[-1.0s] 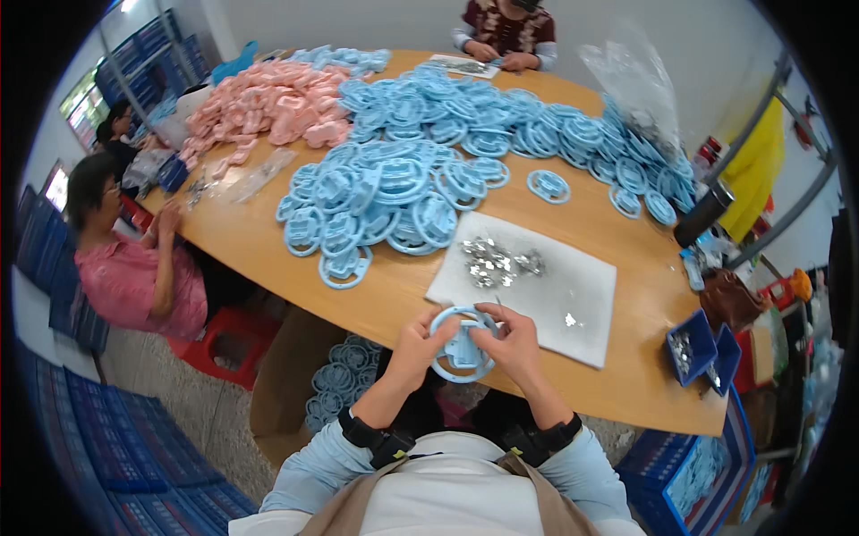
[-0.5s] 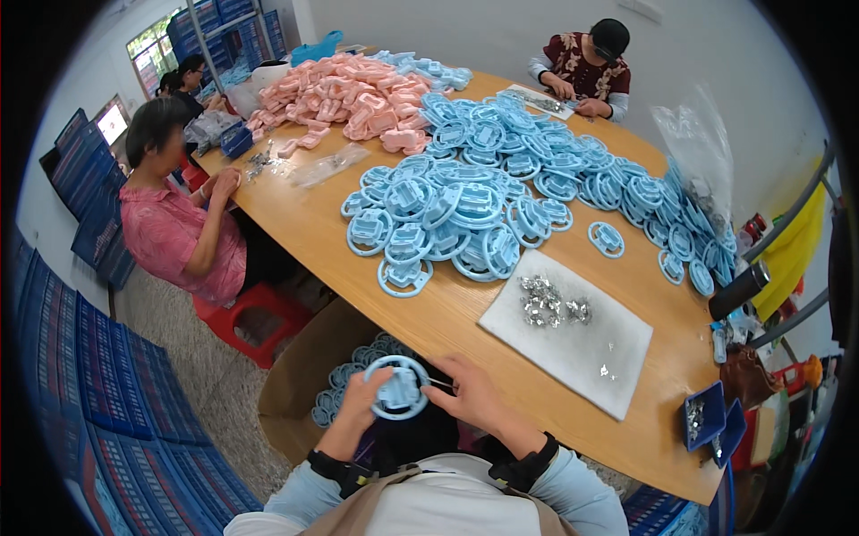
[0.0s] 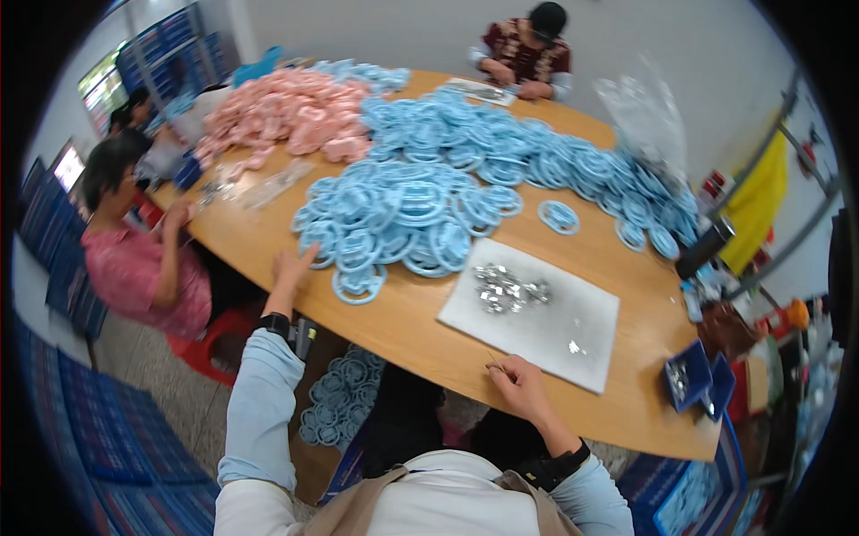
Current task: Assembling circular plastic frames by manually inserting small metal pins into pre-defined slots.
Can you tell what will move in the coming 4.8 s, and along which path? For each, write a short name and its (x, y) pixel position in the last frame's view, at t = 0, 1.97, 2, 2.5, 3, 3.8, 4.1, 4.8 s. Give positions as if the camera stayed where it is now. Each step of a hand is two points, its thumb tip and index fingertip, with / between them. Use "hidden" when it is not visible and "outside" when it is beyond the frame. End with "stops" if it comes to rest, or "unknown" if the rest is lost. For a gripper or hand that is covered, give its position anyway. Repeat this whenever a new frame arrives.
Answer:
light blue circular plastic frame: (319, 243) (466, 360) (465, 360) (468, 365) (463, 369) (467, 352) stops
thin metal hand tool: (498, 368) (486, 343) (485, 343) (482, 346) (487, 357) hidden hidden hidden
left hand: (312, 247)/(287, 252) (456, 332)/(464, 339) (455, 332)/(464, 339) (462, 337)/(469, 343) (472, 343)/(480, 347) (463, 346)/(468, 337) (462, 345)/(465, 338) (457, 339)/(463, 334)
right hand: (490, 374)/(492, 367) (486, 344)/(486, 335) (481, 346)/(481, 336) (477, 355)/(475, 343) (483, 355)/(480, 348) (490, 365)/(482, 343) (485, 367)/(480, 347) (482, 358)/(490, 335)

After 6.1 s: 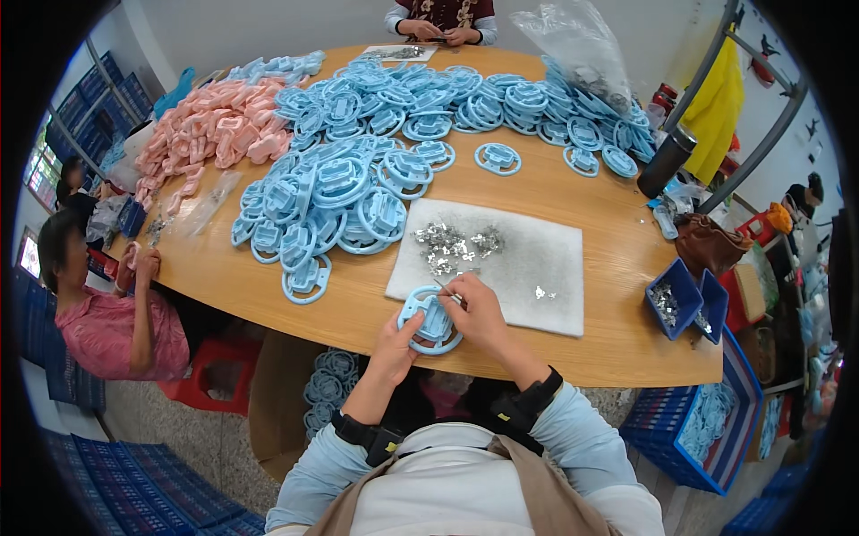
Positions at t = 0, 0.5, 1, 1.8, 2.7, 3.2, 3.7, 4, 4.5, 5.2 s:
thin metal hand tool: (450, 293) hidden hidden hidden (470, 313) (466, 315) (469, 314) (476, 273) (476, 281) (503, 249)
right hand: (445, 298)/(446, 295) (442, 313)/(441, 305) (456, 324)/(442, 297) (449, 331)/(438, 306) (466, 317)/(459, 299) (463, 323)/(455, 303) (465, 316)/(460, 300) (477, 278)/(477, 273) (472, 285)/(473, 279) (503, 250)/(504, 244)

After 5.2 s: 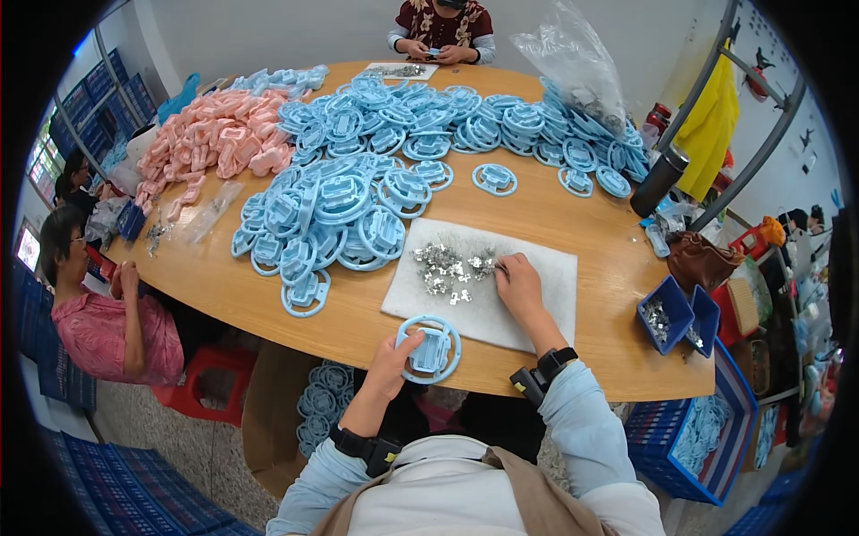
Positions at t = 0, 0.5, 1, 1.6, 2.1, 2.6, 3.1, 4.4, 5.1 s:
thin metal hand tool: (499, 268) (499, 275) (512, 272) (492, 266) (522, 273) (514, 274) (520, 276) (519, 278) (487, 261)
right hand: (499, 270)/(500, 263) (494, 279)/(496, 276) (507, 273)/(506, 266) (491, 272)/(492, 262) (515, 274)/(514, 267) (508, 278)/(508, 271) (514, 282)/(518, 275) (514, 281)/(515, 274) (486, 266)/(489, 259)

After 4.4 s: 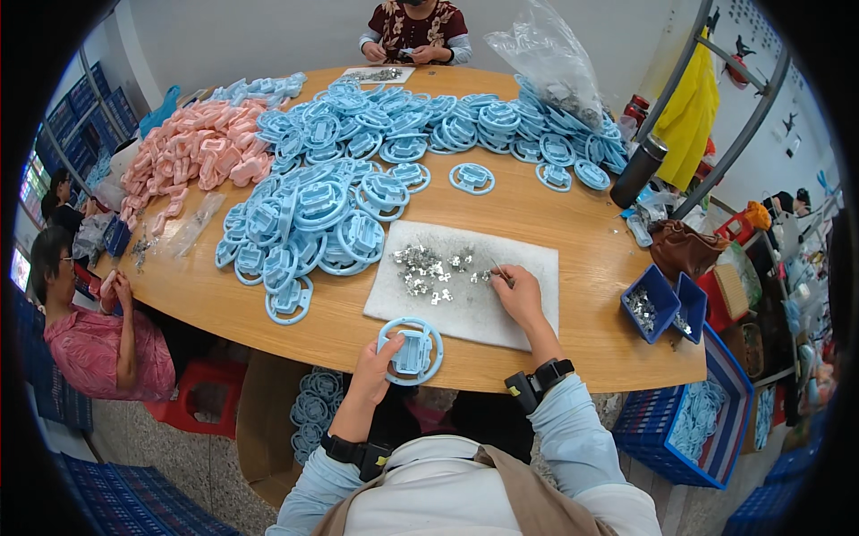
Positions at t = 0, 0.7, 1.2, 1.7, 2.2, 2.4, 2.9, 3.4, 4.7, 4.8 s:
thin metal hand tool: (501, 275) (467, 259) (502, 269) (464, 254) (463, 249) (474, 252) (461, 253) (463, 256) (479, 297) (479, 298)
right hand: (495, 279)/(496, 271) (467, 265)/(469, 257) (493, 270)/(496, 272) (466, 261)/(463, 253) (469, 255)/(469, 255) (479, 259)/(478, 258) (461, 261)/(461, 253) (462, 263)/(464, 259) (472, 300)/(472, 298) (472, 299)/(472, 298)

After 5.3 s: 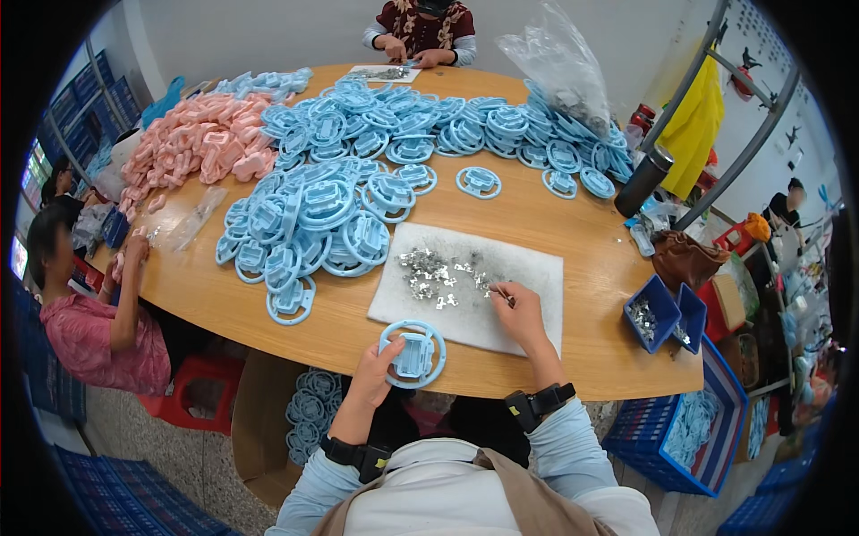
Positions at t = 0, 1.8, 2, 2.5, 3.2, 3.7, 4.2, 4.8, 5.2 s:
thin metal hand tool: (501, 293) (512, 309) (512, 305) (504, 286) (488, 290) (506, 278) (483, 280) (489, 289) (472, 294)
right hand: (494, 297)/(493, 288) (511, 315)/(514, 310) (511, 307)/(512, 304) (505, 292)/(507, 288) (480, 295)/(483, 291) (500, 286)/(498, 280) (484, 286)/(486, 285) (483, 298)/(483, 294) (477, 300)/(477, 294)

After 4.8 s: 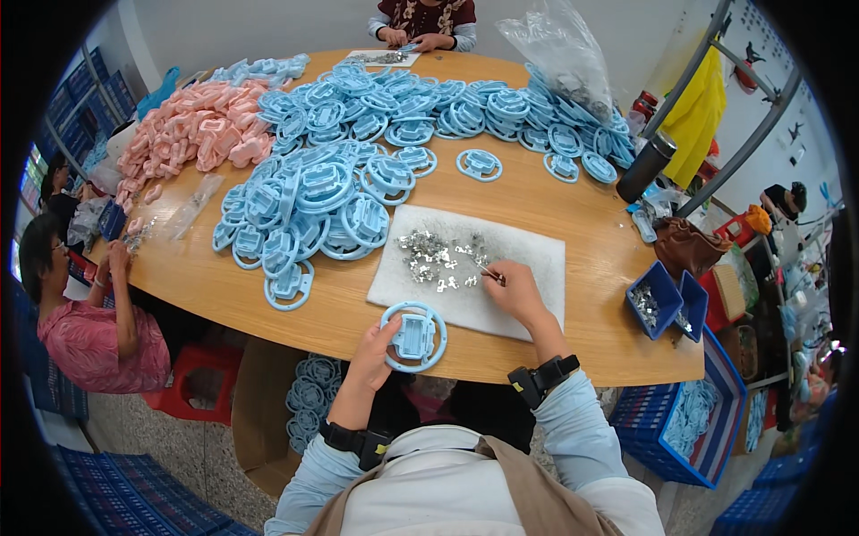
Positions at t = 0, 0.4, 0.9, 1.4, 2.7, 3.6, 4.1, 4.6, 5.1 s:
thin metal hand tool: (490, 272) (473, 277) (451, 305) (448, 307) (424, 322) (422, 323) (420, 326) (439, 315) (433, 310)
right hand: (484, 281)/(484, 277) (478, 283)/(478, 277) (441, 307)/(447, 307) (450, 312)/(448, 307) (423, 325)/(421, 317) (426, 331)/(424, 320) (426, 333)/(423, 322) (426, 329)/(431, 309) (413, 330)/(414, 300)

